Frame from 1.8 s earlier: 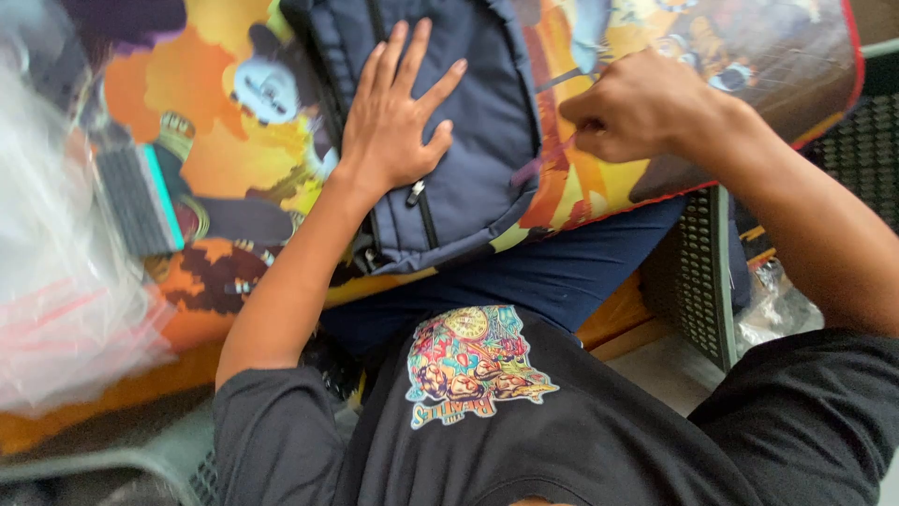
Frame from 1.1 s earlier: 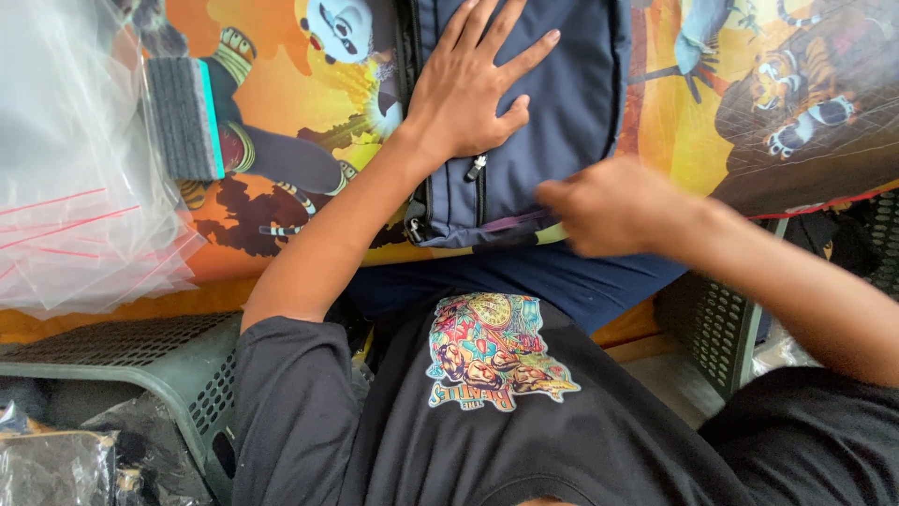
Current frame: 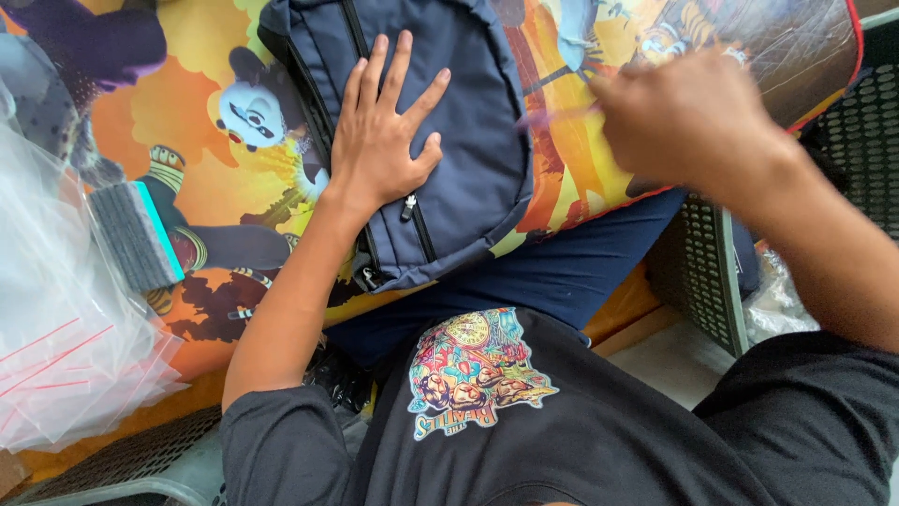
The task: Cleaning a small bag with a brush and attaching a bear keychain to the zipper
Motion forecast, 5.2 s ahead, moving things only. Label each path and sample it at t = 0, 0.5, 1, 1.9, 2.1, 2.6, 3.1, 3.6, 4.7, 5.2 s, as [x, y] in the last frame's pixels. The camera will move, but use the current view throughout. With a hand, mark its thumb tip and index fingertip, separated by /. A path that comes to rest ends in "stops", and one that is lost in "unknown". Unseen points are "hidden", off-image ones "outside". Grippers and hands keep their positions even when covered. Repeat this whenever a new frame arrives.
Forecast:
navy and red small bag: [414, 141] [406, 130] [404, 139] [406, 144] [405, 144] [410, 142] [411, 138] [406, 133] [398, 123] [398, 143]
purple toothbrush: [590, 110] [565, 165] [460, 160] [406, 187] [412, 209] [408, 177] [417, 208] [421, 228] [405, 144] [396, 142]
left hand: [436, 131]/[451, 70] [432, 130]/[446, 68] [356, 209]/[338, 201] [337, 210]/[329, 230] [336, 211]/[330, 231] [337, 205]/[333, 227] [355, 234]/[347, 243] [342, 226]/[335, 238] [331, 189]/[326, 211] [333, 171]/[328, 190]
right hand: [633, 113]/[622, 95] [581, 168]/[592, 160] [472, 167]/[469, 155] [412, 191]/[415, 191] [421, 206]/[430, 216] [416, 183]/[421, 189] [422, 209]/[419, 209] [431, 221]/[437, 233] [418, 149]/[420, 159] [408, 143]/[411, 146]

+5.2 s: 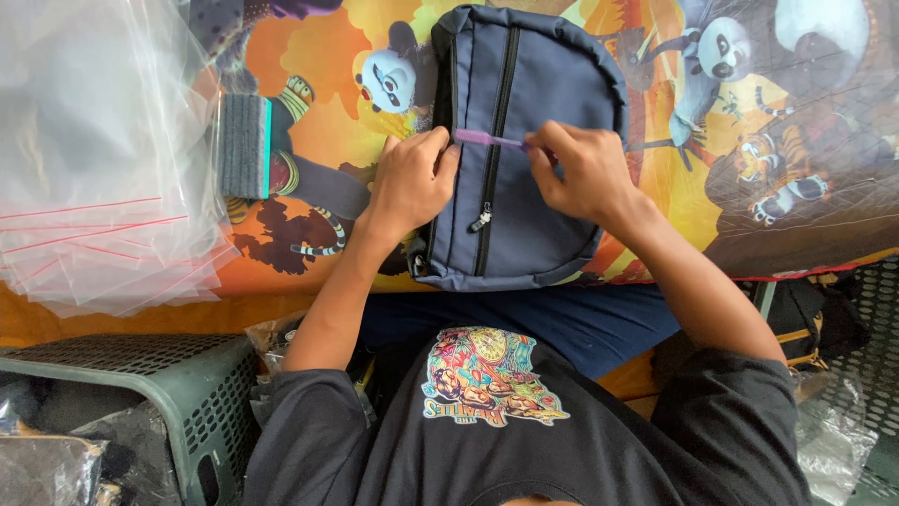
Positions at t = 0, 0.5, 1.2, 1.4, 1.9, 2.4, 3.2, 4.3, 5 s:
navy and red small bag: [523, 148] [520, 139] [515, 165] [514, 163] [517, 161] [520, 167] [511, 168] [506, 169] [518, 172]
purple toothbrush: [524, 145] [513, 165] [528, 132] [518, 125] [520, 138] [533, 79] [522, 99] [511, 97] [555, 226]
left hand: [456, 150]/[442, 166] [440, 140]/[426, 165] [457, 119]/[436, 150] [447, 114]/[434, 140] [428, 107]/[418, 138] [455, 84]/[432, 117] [438, 87]/[414, 115] [436, 73]/[423, 101] [476, 177]/[497, 136]
right hand: [534, 150]/[536, 153] [528, 165]/[535, 181] [536, 142]/[537, 138] [529, 128]/[525, 131] [532, 140]/[525, 146] [542, 87]/[544, 87] [530, 99]/[533, 109] [520, 110]/[522, 99] [562, 235]/[559, 226]

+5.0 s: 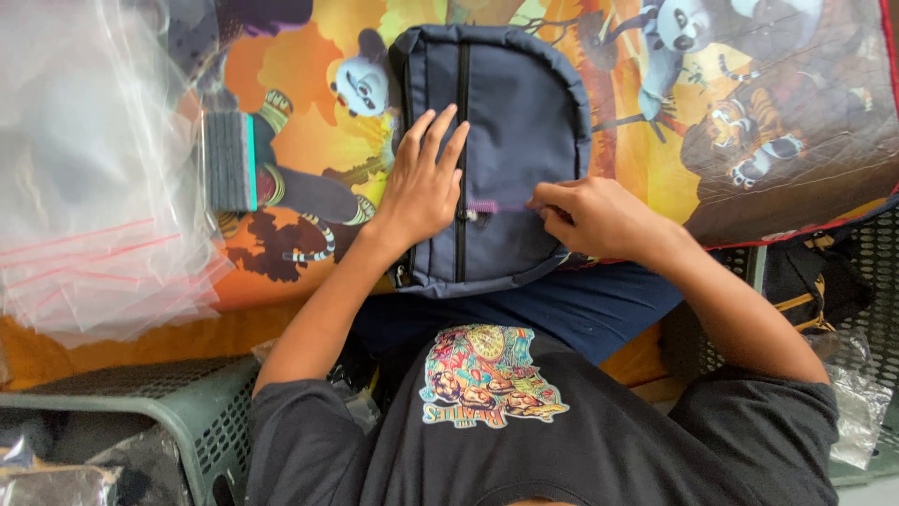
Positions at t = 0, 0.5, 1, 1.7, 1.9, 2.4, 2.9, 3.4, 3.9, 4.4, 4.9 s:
navy and red small bag: [492, 157] [489, 160] [492, 155] [493, 156] [491, 158] [498, 157] [507, 146] [496, 138] [490, 141] [503, 148] [485, 131]
purple toothbrush: [534, 207] [555, 58] [543, 282] [620, 197] [584, 270] [589, 252] [534, 215] [503, 186] [492, 35] [431, 155] [525, 51]
left hand: [452, 167]/[467, 125] [461, 171]/[471, 125] [451, 168]/[475, 119] [462, 167]/[488, 124] [462, 170]/[489, 125] [464, 166]/[486, 120] [453, 155]/[464, 109] [438, 191]/[429, 143] [436, 194]/[408, 146] [332, 204]/[329, 191] [353, 206]/[360, 198]
right hand: [541, 215]/[538, 207] [585, 63]/[570, 59] [562, 279]/[558, 291] [637, 208]/[632, 205] [603, 282]/[588, 277] [607, 257]/[606, 261] [556, 226]/[548, 226] [519, 188]/[511, 185] [513, 48]/[508, 47] [438, 173]/[462, 171] [526, 96]/[545, 109]

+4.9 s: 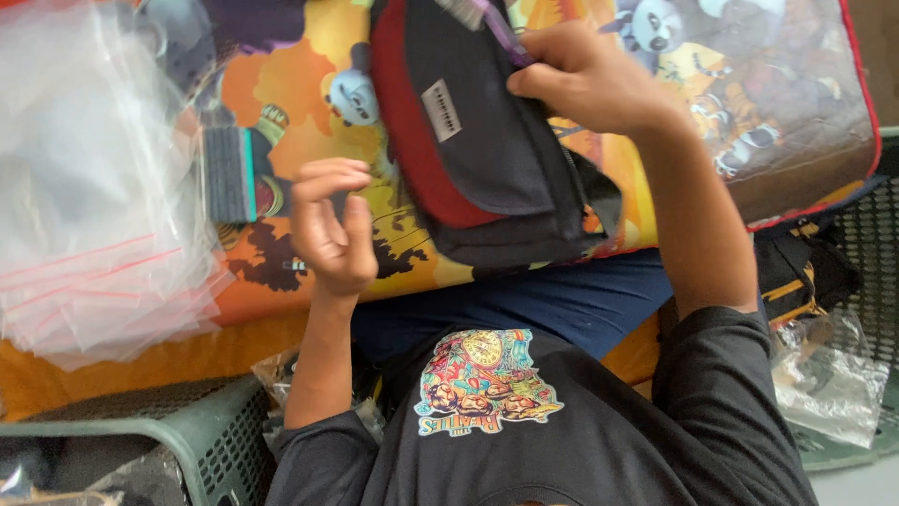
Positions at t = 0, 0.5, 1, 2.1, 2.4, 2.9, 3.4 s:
purple toothbrush: [511, 45] [556, 87] hidden hidden hidden hidden hidden
left hand: [356, 195]/[362, 187] [510, 207]/[521, 182] [549, 203]/[579, 180] [553, 211]/[563, 198] [552, 209]/[565, 190] [546, 211]/[565, 185] [570, 236]/[585, 211]
right hand: [515, 88]/[534, 99] [576, 92]/[572, 90] unknown

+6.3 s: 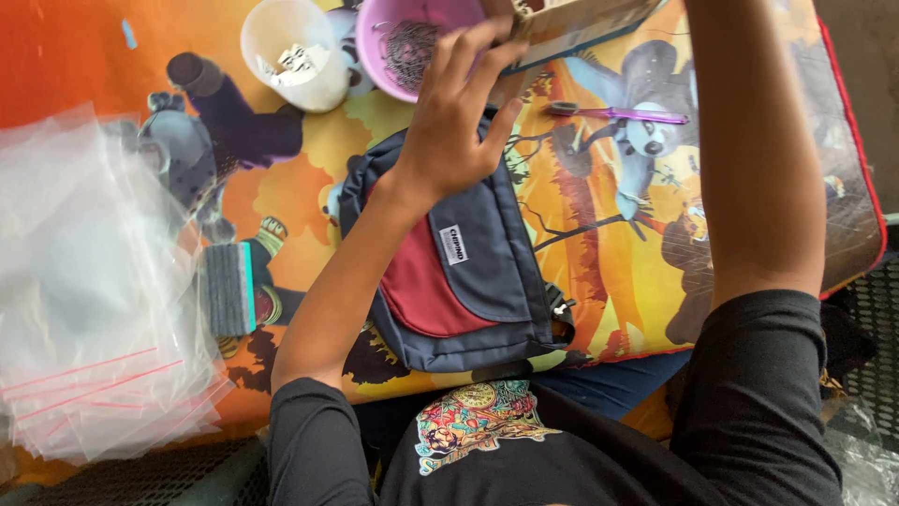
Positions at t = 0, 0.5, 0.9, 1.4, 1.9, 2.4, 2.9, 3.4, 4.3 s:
brown bear crossbones keychain: hidden hidden hidden [531, 369] [567, 365] [524, 348] [527, 357] stops
left hand: [521, 92]/[524, 51] [537, 99]/[546, 58] [519, 128]/[501, 80] [539, 374]/[537, 358] [577, 376]/[563, 370] [548, 362]/[534, 350] [544, 372]/[537, 359] stops

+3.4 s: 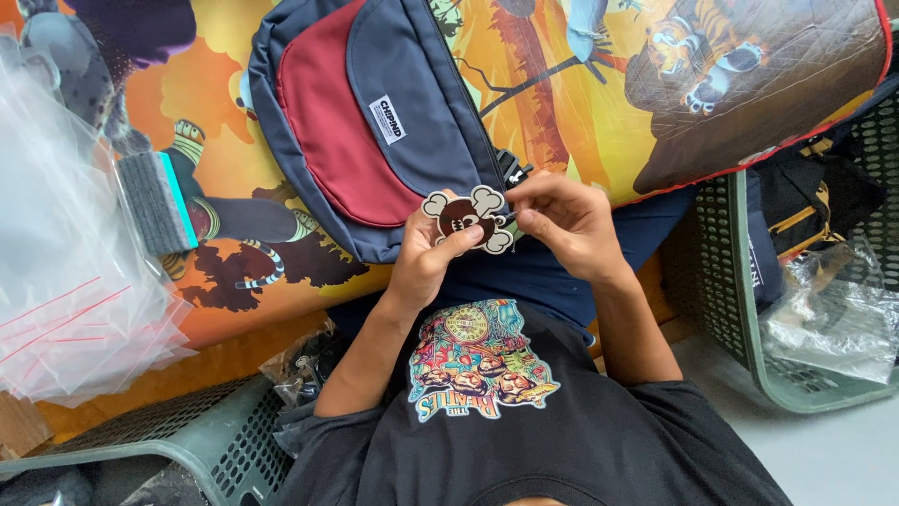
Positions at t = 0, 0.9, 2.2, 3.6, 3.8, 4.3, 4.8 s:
brown bear crossbones keychain: [468, 221] [469, 215] [464, 216] [467, 213] [456, 208] [422, 191] [449, 191]
left hand: [481, 228]/[474, 215] [485, 223]/[477, 212] [480, 225]/[471, 219] [479, 215]/[484, 203] [464, 208]/[477, 197] [422, 191]/[391, 158] [473, 198]/[474, 175]
right hand: [516, 213]/[512, 197] [501, 201]/[495, 211] [502, 207]/[496, 204] [513, 196]/[503, 189] [526, 194]/[518, 189] [531, 164]/[529, 157] [478, 185]/[468, 181]

